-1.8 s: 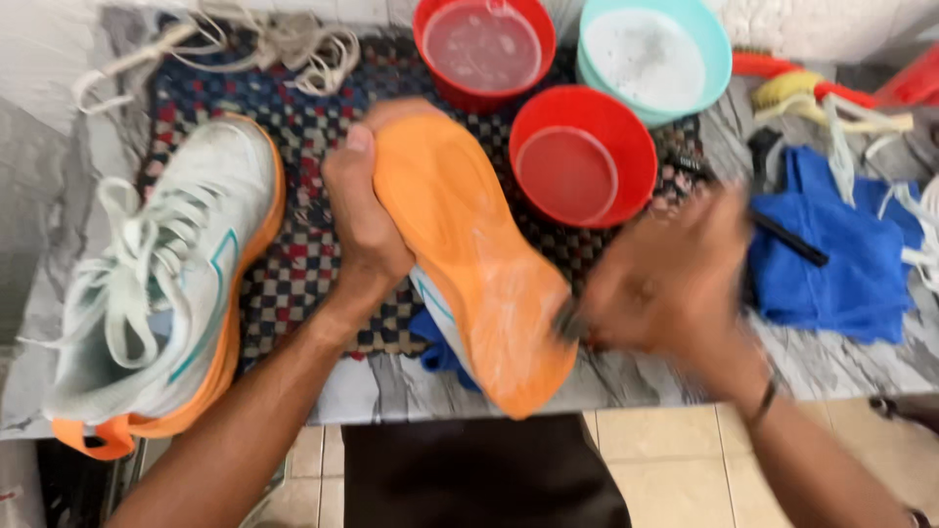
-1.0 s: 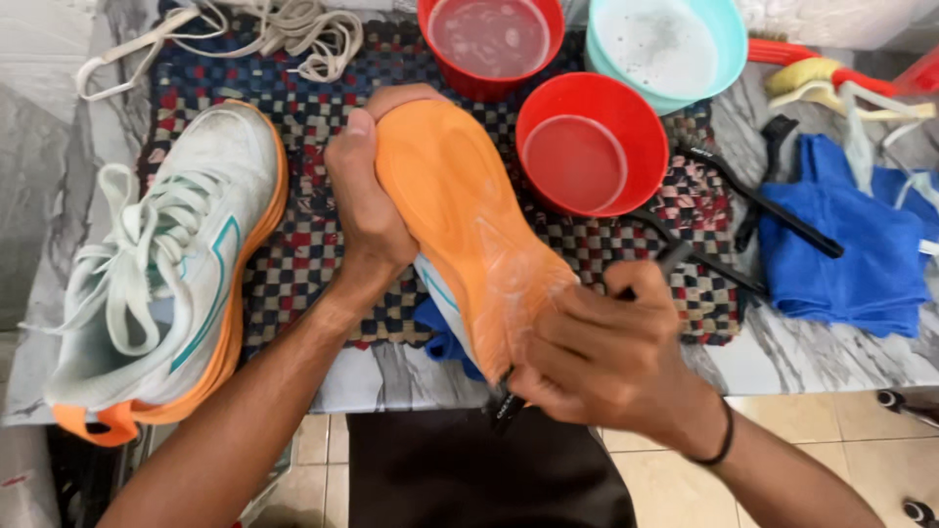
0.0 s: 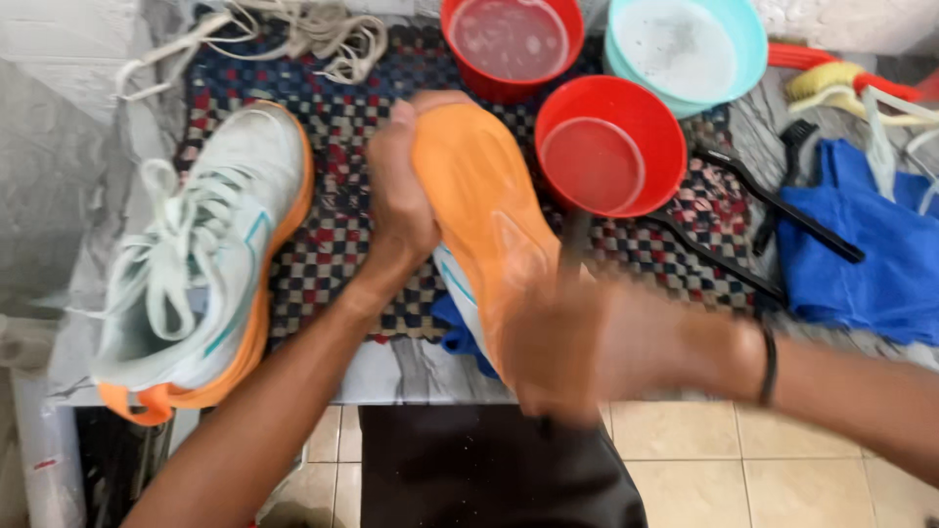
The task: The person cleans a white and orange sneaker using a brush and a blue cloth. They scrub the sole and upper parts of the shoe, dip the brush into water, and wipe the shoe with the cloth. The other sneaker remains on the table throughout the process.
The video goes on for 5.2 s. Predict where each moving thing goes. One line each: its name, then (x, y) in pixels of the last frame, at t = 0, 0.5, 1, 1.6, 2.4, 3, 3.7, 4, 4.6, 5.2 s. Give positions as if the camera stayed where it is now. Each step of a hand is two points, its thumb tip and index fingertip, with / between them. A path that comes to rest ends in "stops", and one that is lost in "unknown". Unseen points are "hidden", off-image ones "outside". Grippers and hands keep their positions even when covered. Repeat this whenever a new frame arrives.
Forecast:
unlaced white and orange sneaker: (489, 242) (500, 246) (504, 240) (504, 246) (499, 244) (498, 247) (505, 247) stops
black scrubbing brush: (563, 315) (629, 342) (607, 365) (645, 311) (699, 367) (630, 441) (699, 325) (646, 364) (634, 380) (649, 388)
right hand: (524, 383)/(548, 327) (683, 261)/(735, 218) (616, 330)/(643, 370) (656, 286)/(681, 337) (709, 316)/(715, 378) (627, 454)/(628, 420) (681, 326)/(678, 297) (605, 383)/(622, 380) (632, 423)/(604, 385) (635, 394)/(654, 380)

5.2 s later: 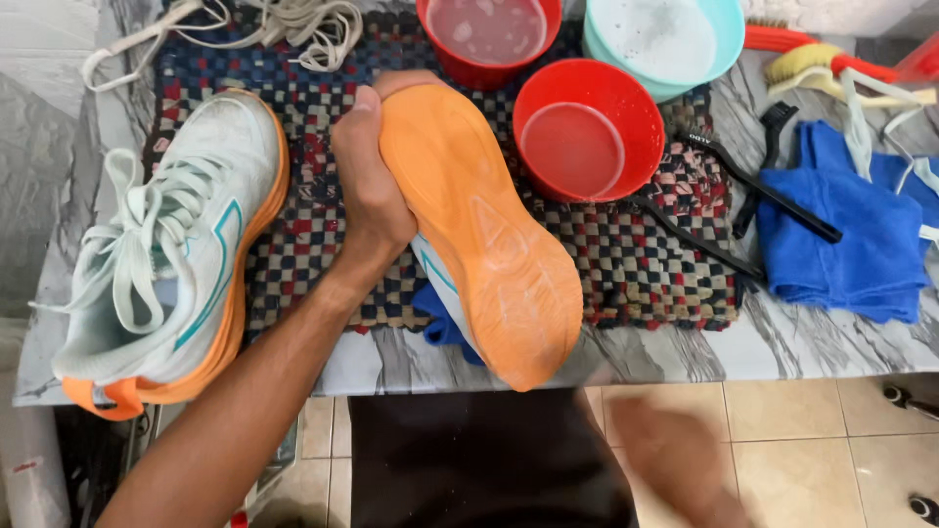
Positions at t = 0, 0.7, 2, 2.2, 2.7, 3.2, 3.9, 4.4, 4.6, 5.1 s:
black scrubbing brush: (630, 369) (651, 379) (627, 368) (631, 380) (640, 337) (613, 380) (610, 349) (603, 384) (604, 432) (605, 424)
right hand: (618, 377)/(638, 363) (620, 396)/(616, 374) (640, 366)/(614, 354) (656, 393)/(624, 355) (631, 362)/(607, 349) (585, 411)/(593, 416) (619, 370)/(595, 347) (634, 427)/(584, 383) (634, 500)/(584, 419) (646, 501)/(585, 416)

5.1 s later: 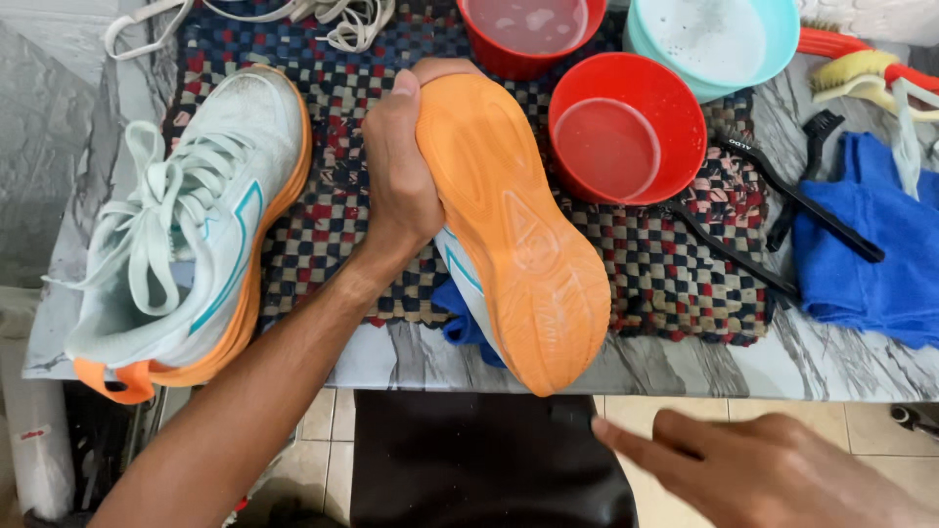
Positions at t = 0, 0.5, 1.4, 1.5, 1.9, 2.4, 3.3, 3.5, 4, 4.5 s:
black scrubbing brush: (628, 437) (623, 380) (693, 325) (665, 350) (624, 468) (634, 419) (691, 380) (696, 342) (578, 359) (578, 373)
right hand: (668, 522)/(607, 427) (677, 425)/(597, 350) (678, 353)/(686, 325) (672, 394)/(651, 350) (642, 494)/(614, 455) (652, 437)/(620, 404) (691, 414)/(666, 359) (664, 351)/(683, 380) (651, 340)/(640, 361) (621, 365)/(583, 341)

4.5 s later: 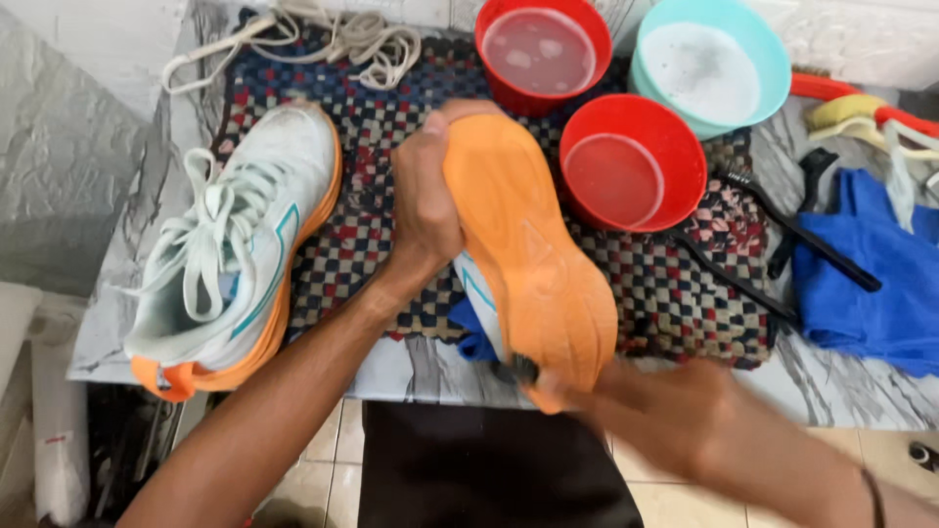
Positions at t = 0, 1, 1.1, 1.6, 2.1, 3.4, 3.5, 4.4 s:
unlaced white and orange sneaker: (524, 261) (525, 290) (529, 289) (525, 285) (430, 300) (481, 297) (485, 310) (490, 310)
black scrubbing brush: (587, 396) (564, 335) (608, 227) (660, 186) (844, 259) stops
small blue wiping cloth: (471, 330) (471, 330) (471, 330) (471, 330) (471, 330) (492, 323) (508, 263) (562, 364)
left hand: (428, 130)/(502, 132) (459, 132)/(531, 151) (458, 137)/(534, 155) (452, 139)/(524, 150) (398, 65)/(503, 127) (462, 133)/(526, 178) (463, 140)/(528, 178) (468, 147)/(540, 177)
right hand: (628, 388)/(591, 364) (621, 333)/(580, 335) (631, 292)/(625, 325) (662, 251)/(635, 223) (726, 343)/(743, 275) (526, 365)/(493, 340) (514, 304)/(492, 256) (553, 375)/(545, 333)

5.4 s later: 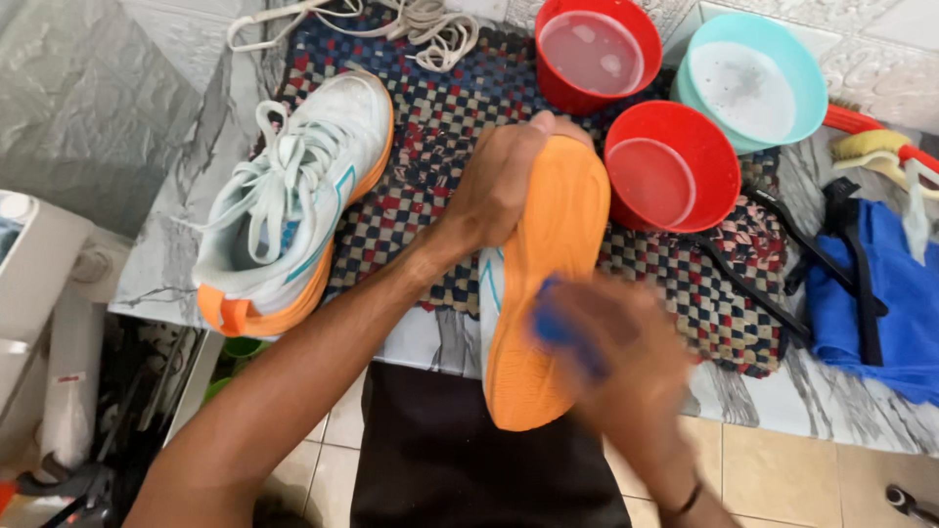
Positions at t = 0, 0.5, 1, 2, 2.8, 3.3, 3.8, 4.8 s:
unlaced white and orange sneaker: (543, 279) (541, 283) (547, 280) (553, 298) (558, 288) (558, 292) (554, 299) (709, 427)
small blue wiping cloth: (565, 326) (572, 348) (546, 420) (648, 411) (616, 417) (627, 423) (660, 416) outside
left hand: (543, 130)/(587, 177) (540, 129)/(592, 171) (545, 136)/(592, 169) (549, 138)/(591, 168) (550, 136)/(598, 168) (551, 137)/(596, 169) (548, 136)/(594, 166) (746, 376)/(749, 292)
right hand: (557, 347)/(539, 329) (545, 404)/(537, 354) (542, 437)/(516, 410) (644, 402)/(630, 370) (590, 413)/(596, 391) (610, 412)/(617, 381) (638, 400)/(638, 368) (641, 491)/(665, 446)

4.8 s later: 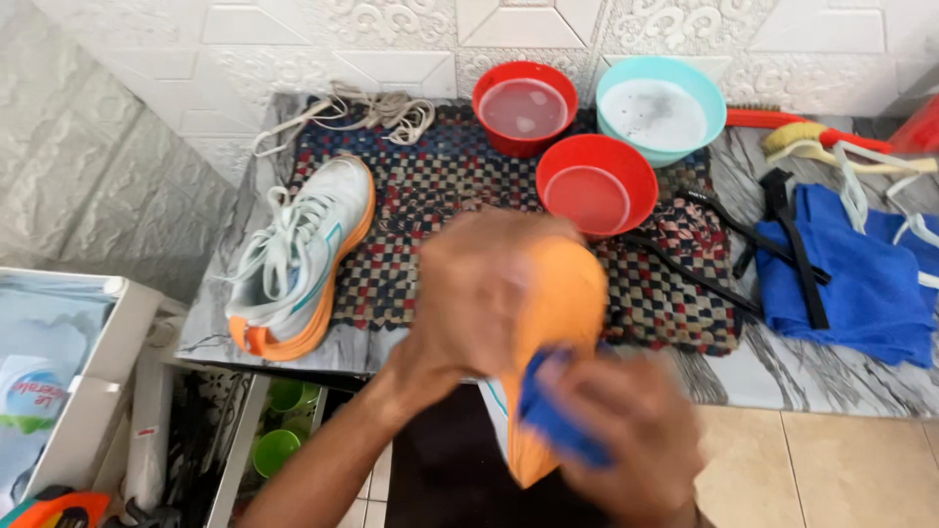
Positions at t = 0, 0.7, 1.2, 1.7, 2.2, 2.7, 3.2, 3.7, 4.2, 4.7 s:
unlaced white and orange sneaker: (543, 345) (599, 308) (545, 355) (617, 367) (598, 377) (577, 361) (533, 366) (497, 358) (480, 337) (476, 337)
small blue wiping cloth: (558, 408) (747, 350) stops
left hand: (547, 301)/(568, 253) (403, 286)/(441, 263) (435, 380)/(488, 364) (466, 404)/(476, 383) (526, 460)/(541, 415) (481, 419)/(457, 402) (471, 395)/(500, 376) (465, 376)/(479, 377) (392, 371)/(440, 340) (445, 415)/(440, 367)
right hand: (550, 426)/(561, 386) (665, 429)/(697, 300) (620, 380)/(618, 289) (661, 439)/(626, 376) (627, 434)/(601, 369) (602, 399)/(597, 339) (518, 478)/(578, 318) outside/(561, 391) (561, 464)/(561, 351) (535, 477)/(523, 382)

